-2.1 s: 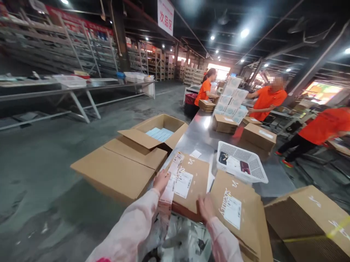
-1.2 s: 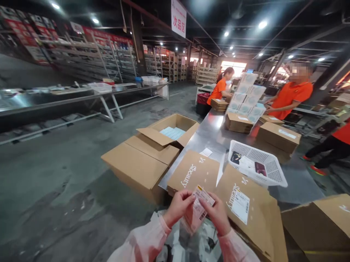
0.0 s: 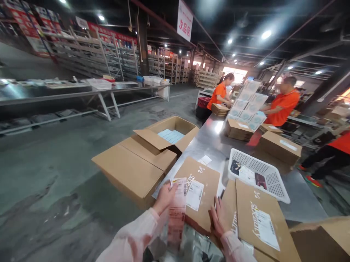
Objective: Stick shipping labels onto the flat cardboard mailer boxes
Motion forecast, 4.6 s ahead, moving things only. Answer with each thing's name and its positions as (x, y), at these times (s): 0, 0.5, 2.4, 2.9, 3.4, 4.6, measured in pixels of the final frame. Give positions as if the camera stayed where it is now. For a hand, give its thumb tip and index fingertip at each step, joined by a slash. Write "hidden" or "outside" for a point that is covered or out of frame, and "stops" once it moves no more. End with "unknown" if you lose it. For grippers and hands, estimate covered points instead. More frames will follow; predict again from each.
strip of shipping labels: (177, 207) (203, 199) hidden (191, 211) (190, 231) hidden
flat Sbeauty cardboard box: (197, 193) (246, 213) (262, 233) hidden hidden hidden
flat cardboard mailer box: hidden (184, 189) (195, 191) (252, 232) (246, 226) (246, 226)
flat cardboard mailer box: hidden hidden hidden (201, 196) (201, 196) (194, 192)
white shipping label: (194, 194) (246, 222) (261, 247) hidden hidden hidden
white shipping label: hidden hidden (190, 195) (241, 232) (238, 228) (238, 228)
white shipping label: hidden hidden hidden hidden (192, 221) (188, 193)
left hand: (178, 184)/(179, 186) (203, 197)/(204, 197) unknown
right hand: (210, 207)/(211, 198) (259, 229)/(263, 223) (207, 206)/(214, 203) (242, 240)/(251, 224) (194, 215)/(191, 211) (200, 207)/(200, 206)

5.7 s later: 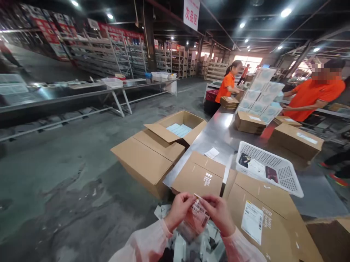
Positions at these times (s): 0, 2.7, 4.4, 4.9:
strip of shipping labels: (196, 217) (226, 220) hidden hidden
flat cardboard mailer box: hidden (196, 180) (196, 180) (203, 185)
white shipping label: (199, 209) (276, 221) stops
white shipping label: hidden hidden (191, 182) (259, 215)
left hand: (197, 195)/(192, 202) (225, 226)/(222, 222) unknown
right hand: (198, 201)/(198, 200) (238, 239)/(230, 223) (187, 176)/(193, 168) (212, 190)/(217, 191)

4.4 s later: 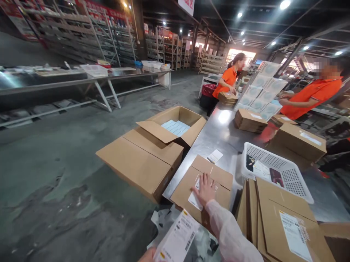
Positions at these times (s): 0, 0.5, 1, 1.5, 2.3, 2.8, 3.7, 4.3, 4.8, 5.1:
strip of shipping labels: hidden hidden (223, 223) (205, 229) (178, 223) (184, 226) (199, 233) (174, 239) (191, 219) (203, 203)
flat cardboard mailer box: (203, 191) (209, 195) (285, 235) (285, 235) (285, 235) (285, 235) hidden hidden hidden hidden
flat cardboard mailer box: hidden hidden (215, 195) (215, 195) (215, 195) (219, 195) (288, 237) (288, 237) (288, 237) hidden
flat cardboard mailer box: hidden hidden hidden hidden hidden hidden (205, 188) (205, 188) (207, 196) (271, 218)
white shipping label: (197, 195) (281, 236) (281, 236) (281, 236) (281, 236) (281, 236) hidden hidden hidden hidden
white shipping label: hidden hidden hidden (206, 222) (203, 196) (207, 195) (290, 244) (290, 244) (290, 244) hidden
white shipping label: hidden hidden hidden hidden hidden hidden (200, 226) (196, 194) (200, 194) (267, 222)
right hand: (193, 189)/(199, 178) (225, 207)/(228, 205) (250, 234)/(247, 223) (208, 213)/(205, 212) (188, 223)/(186, 206) (235, 221)/(236, 215) (204, 219)/(202, 218) (195, 186)/(202, 177) (217, 217)/(220, 214) (315, 260)/(319, 251)

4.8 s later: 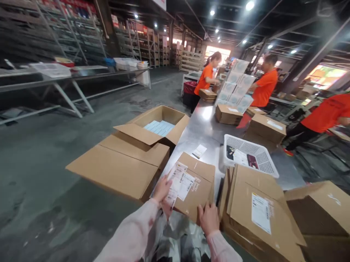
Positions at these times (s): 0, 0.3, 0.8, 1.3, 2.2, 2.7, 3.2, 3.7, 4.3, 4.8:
strip of shipping labels: (175, 210) (184, 193) (188, 231) (181, 227) (164, 209) (169, 203) (175, 195) (172, 214) (164, 219) (168, 205)
flat cardboard mailer box: (192, 187) (246, 194) (259, 210) (259, 210) (259, 210) (259, 210) hidden hidden hidden hidden
flat cardboard mailer box: hidden (193, 185) (193, 185) (193, 185) (193, 185) (187, 184) (261, 212) (245, 196) stops
white shipping label: (185, 186) (242, 198) (260, 215) (260, 215) (260, 215) (260, 215) hidden hidden hidden hidden
white shipping label: hidden hidden (194, 217) (183, 221) (187, 189) (180, 185) (259, 219) (246, 205) stops
white shipping label: hidden hidden hidden hidden hidden hidden hidden (174, 206) (178, 183) (179, 183)
right hand: (202, 203)/(205, 201) (274, 218)/(278, 210) (187, 221)/(187, 215) (186, 211)/(186, 212) (194, 200)/(197, 190) (197, 186)/(201, 181) (257, 208)/(259, 205) (174, 200)/(174, 197) (181, 168)/(186, 164) (193, 197)/(197, 192)

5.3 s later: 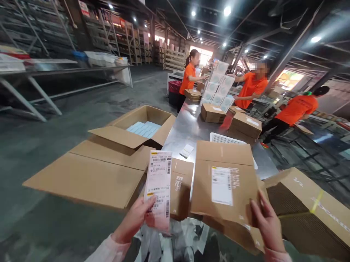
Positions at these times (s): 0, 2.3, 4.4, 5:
strip of shipping labels: (159, 191) (154, 198) (155, 174) (182, 216)
flat cardboard mailer box: (179, 188) (241, 198) (234, 183) hidden
flat cardboard mailer box: hidden (175, 187) (184, 174) (241, 202)
white shipping label: (160, 169) (241, 202) (235, 193) hidden
white shipping label: hidden hidden (176, 176) (235, 196)
left hand: (157, 195)/(162, 193) (155, 194)/(157, 188) (155, 172)/(162, 176) (174, 218)/(176, 212)
right hand: (250, 201)/(255, 192) (269, 212)/(274, 206) (199, 191)/(205, 182) (177, 219)/(176, 208)

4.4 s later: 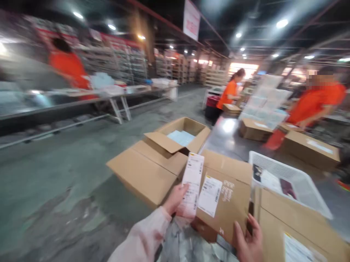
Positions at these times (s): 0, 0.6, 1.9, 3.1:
strip of shipping labels: (191, 186) (217, 245) (177, 235) (199, 206)
flat cardboard mailer box: (221, 195) outside outside hidden
white shipping label: (209, 195) (296, 255) (296, 255) hidden
white shipping label: hidden (223, 235) (192, 202) hidden
left hand: (192, 184)/(196, 189) (209, 243)/(210, 236) (175, 245)/(178, 249) (197, 212)/(198, 211)
right hand: (239, 223)/(245, 214) (212, 246)/(210, 232) (197, 187)/(202, 185) unknown

